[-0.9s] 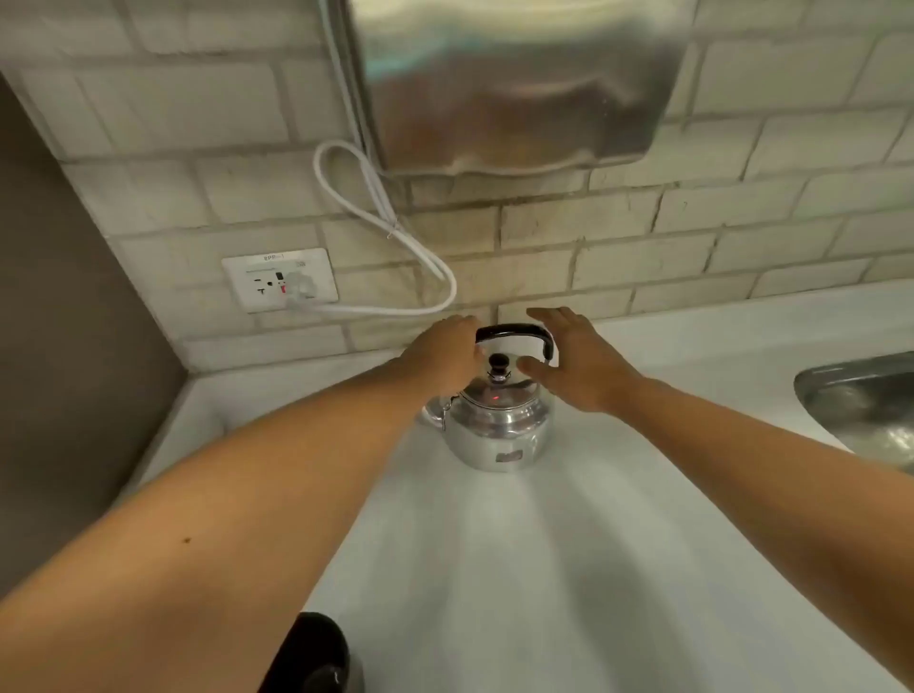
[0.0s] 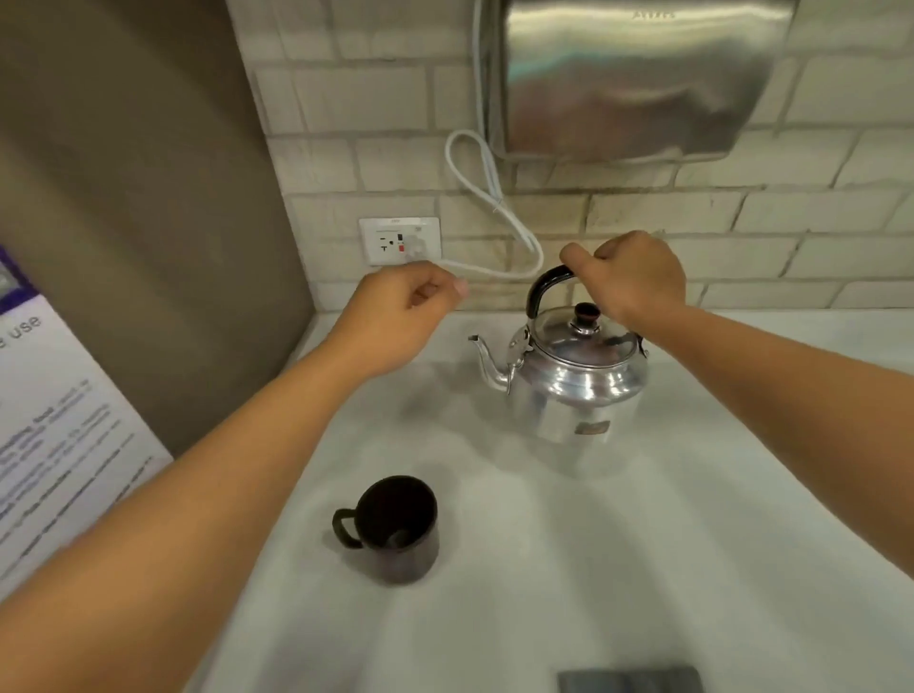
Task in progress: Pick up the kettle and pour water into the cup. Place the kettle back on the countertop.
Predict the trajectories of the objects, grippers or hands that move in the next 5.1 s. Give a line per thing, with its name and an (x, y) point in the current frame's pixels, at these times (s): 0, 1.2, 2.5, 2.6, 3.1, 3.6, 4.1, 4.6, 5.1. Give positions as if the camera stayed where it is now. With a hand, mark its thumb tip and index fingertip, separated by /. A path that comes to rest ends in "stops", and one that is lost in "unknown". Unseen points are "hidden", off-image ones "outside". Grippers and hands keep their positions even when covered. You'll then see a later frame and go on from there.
silver kettle with black handle: (577, 386) (544, 470) (547, 461) (546, 463) (543, 474) (556, 458) (567, 392) (564, 369) (564, 374)
left hand: (462, 283)/(463, 294) (356, 475)/(353, 524) (356, 476)/(363, 521) (356, 476)/(368, 518) (357, 476)/(366, 522) (359, 433)/(349, 483) (558, 319)/(549, 318) (549, 311)/(544, 313) (537, 302)/(533, 301)
right hand: (569, 249)/(608, 285) (438, 363)/(502, 378) (421, 359)/(488, 368) (426, 360)/(493, 372) (466, 355)/(527, 372) (523, 313)/(574, 341) (579, 281)/(601, 308) (571, 285)/(590, 309) (586, 292)/(583, 291)

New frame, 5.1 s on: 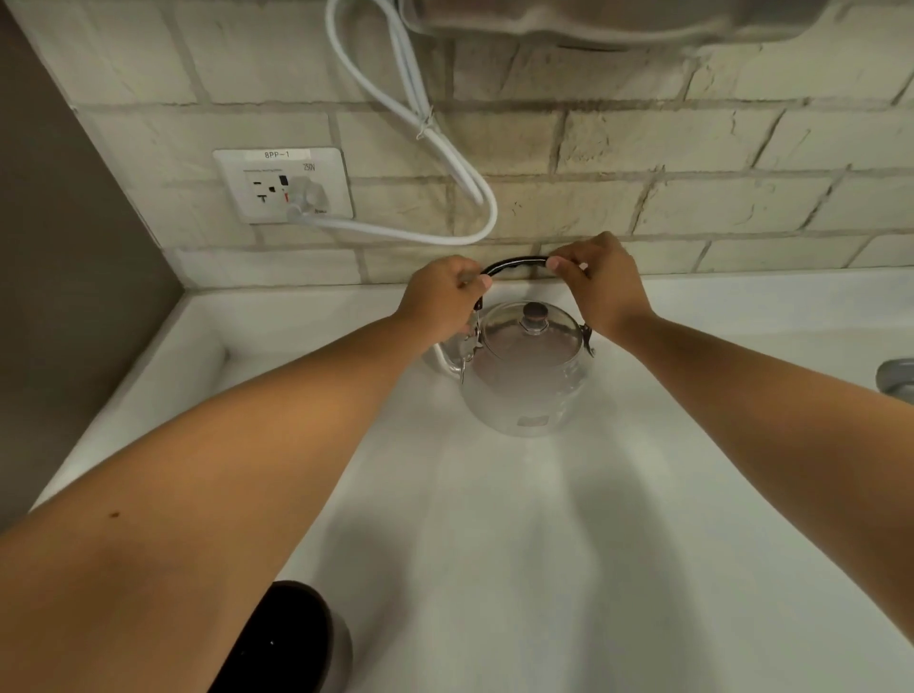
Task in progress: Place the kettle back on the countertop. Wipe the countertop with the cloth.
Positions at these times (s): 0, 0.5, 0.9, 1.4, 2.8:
left hand: (487, 276)/(482, 272) (481, 286)/(472, 296) (494, 296)/(469, 298) outside outside
right hand: (553, 259)/(549, 257) (558, 278)/(548, 278) (572, 301)/(561, 275) outside outside

